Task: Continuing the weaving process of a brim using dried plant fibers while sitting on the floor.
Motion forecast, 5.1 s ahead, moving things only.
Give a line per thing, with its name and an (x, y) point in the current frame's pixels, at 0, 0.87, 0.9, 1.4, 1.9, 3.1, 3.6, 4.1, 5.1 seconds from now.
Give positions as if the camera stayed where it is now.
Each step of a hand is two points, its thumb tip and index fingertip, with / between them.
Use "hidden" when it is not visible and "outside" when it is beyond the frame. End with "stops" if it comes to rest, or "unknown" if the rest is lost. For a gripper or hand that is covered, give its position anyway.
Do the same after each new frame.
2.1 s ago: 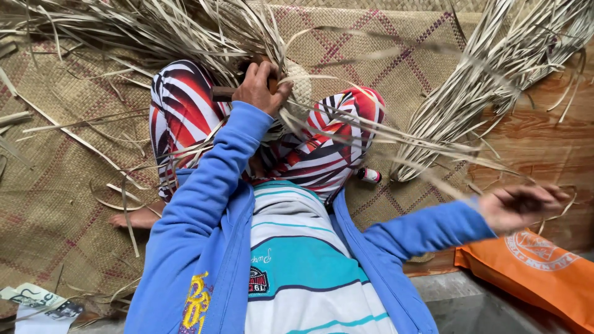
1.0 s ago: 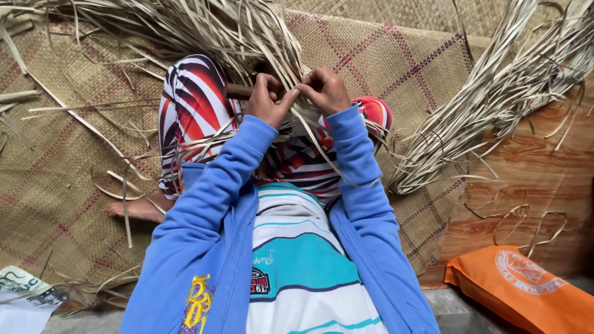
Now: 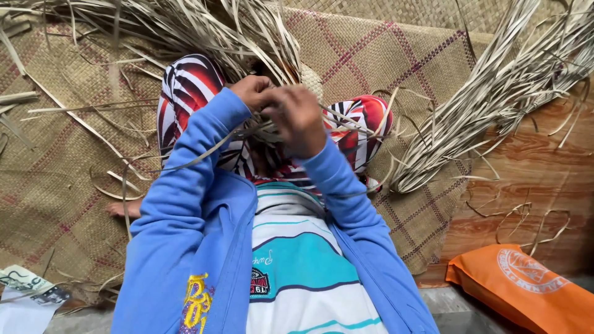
partly woven straw piece with loose fibers: (295, 86) (283, 98) (283, 98) (286, 98) (291, 73) (302, 59) (303, 61) (293, 82) (287, 93)
left hand: (277, 91)/(273, 96) (283, 95)/(283, 86) (283, 95)/(283, 85) (280, 92)/(273, 79) (275, 77)/(271, 63) (162, 115)/(161, 110) (68, 101)/(69, 101) (268, 75)/(270, 72) (254, 20)/(248, 19)
right hand: (258, 113)/(261, 95) (281, 91)/(282, 77) (282, 92)/(282, 80) (279, 113)/(284, 106) (268, 111)/(272, 77) (280, 93)/(285, 50) (275, 93)/(285, 51) (266, 121)/(276, 92) (312, 118)/(315, 101)

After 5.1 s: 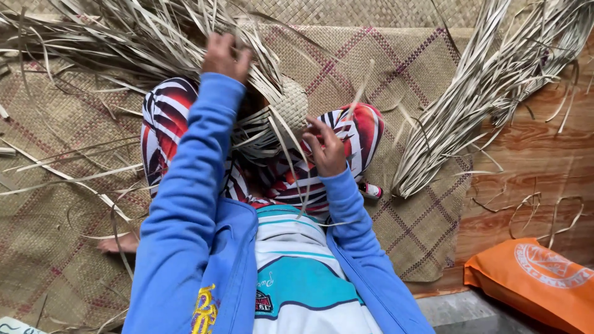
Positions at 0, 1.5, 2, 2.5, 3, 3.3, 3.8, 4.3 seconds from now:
left hand: (244, 47)/(238, 47) (313, 111)/(311, 106) (286, 97)/(288, 89) (281, 104)/(281, 101) (283, 103)/(280, 100) (285, 102)/(279, 100) (286, 100)/(278, 93) (287, 93)/(282, 86)
right hand: (307, 133)/(308, 117) (299, 103)/(299, 87) (284, 109)/(286, 101) (288, 102)/(287, 98) (287, 98)/(288, 92) (295, 113)/(292, 106) (296, 116)/(307, 95) (381, 157)/(394, 130)

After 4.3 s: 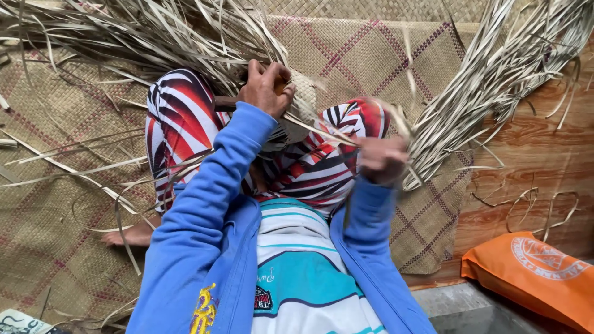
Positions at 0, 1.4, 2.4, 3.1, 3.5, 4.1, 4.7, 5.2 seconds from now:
partly woven straw piece with loose fibers: (293, 102) (283, 107) (282, 111) (286, 94) (285, 96) (283, 92) stops
left hand: (289, 85)/(285, 78) (271, 98)/(266, 92) (280, 85)/(269, 99) (276, 88)/(273, 93) (274, 89)/(272, 92) (274, 88)/(272, 90) (243, 95)/(237, 94) (146, 101)/(139, 96)
right hand: (386, 151)/(399, 123) (288, 85)/(287, 81) (190, 198)/(189, 191) (276, 108)/(293, 73) (276, 110)/(287, 78) (272, 109)/(275, 84) (281, 69)/(290, 63) (288, 71)/(299, 62)

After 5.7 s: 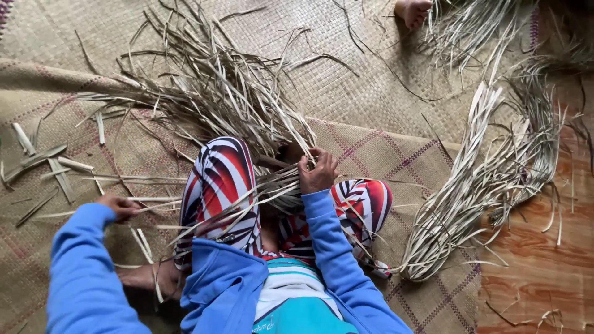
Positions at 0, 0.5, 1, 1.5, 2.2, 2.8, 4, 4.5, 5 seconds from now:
partly woven straw piece with loose fibers: (297, 172) (296, 173) (298, 167) (301, 168) (309, 178) (305, 182) stops
left hand: (140, 212)/(141, 209) (157, 141)/(166, 128) (304, 170)/(301, 154) (302, 174)/(301, 160) (304, 186)/(296, 175) (303, 166)/(285, 166) (298, 188)/(290, 178) (295, 188)/(289, 185) (291, 191)/(290, 187)
right hand: (304, 156)/(312, 150) (299, 160)/(308, 152) (300, 159)/(314, 146) (302, 169)/(318, 155) (442, 206)/(401, 178) (371, 265)/(386, 264) (302, 180)/(307, 167) (308, 176)/(313, 167) (367, 220)/(377, 216)

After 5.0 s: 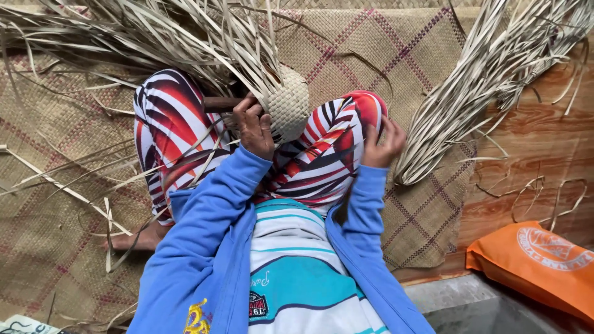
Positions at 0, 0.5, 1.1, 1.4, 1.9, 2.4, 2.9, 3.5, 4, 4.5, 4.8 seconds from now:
small brown bottle with white cap and pink label: (373, 180) (371, 179) (353, 68) (352, 57) (330, 63) (336, 101) (335, 88) (330, 79) (321, 72) (308, 62) (309, 71)
left hand: (268, 115)/(266, 107) (281, 115)/(271, 110) (270, 118)/(263, 116) (271, 116)/(264, 112) (275, 113)/(267, 107) stops
right hand: (368, 123)/(381, 117) (381, 164)/(397, 169) (362, 74)/(348, 59) (330, 70)/(370, 43) (310, 73)/(349, 42) (354, 84)/(359, 77) (343, 67)/(350, 61) (338, 60)/(344, 55) (334, 50)/(336, 44) (316, 31)/(317, 27) (316, 39)/(320, 34)

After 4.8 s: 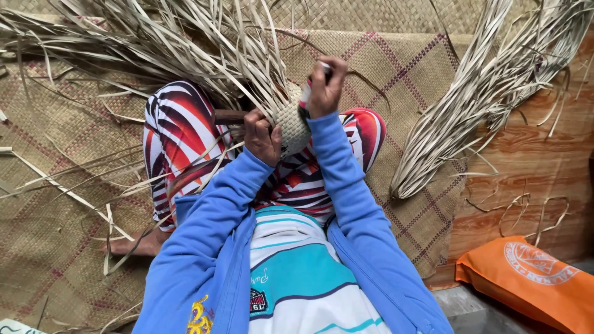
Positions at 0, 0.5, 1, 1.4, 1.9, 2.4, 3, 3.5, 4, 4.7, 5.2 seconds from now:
partly woven straw piece with loose fibers: (286, 115) (288, 114) (285, 113) (286, 112) (283, 108) (287, 109) (281, 109) (289, 106) stops
small brown bottle with white cap and pink label: (311, 91) (340, 119) (309, 90) (312, 107) (306, 107) (305, 115) (298, 102) (300, 126) (296, 129) (309, 121) (304, 121)
right hand: (318, 63)/(321, 58) (361, 101)/(363, 94) (318, 66)/(320, 60) (320, 83)/(323, 78) (318, 90)/(322, 84) (314, 99)/(319, 92) (307, 87)/(311, 80) (312, 116)/(316, 109) (307, 120)/(309, 114) (287, 119)/(308, 105) (283, 121)/(300, 104)

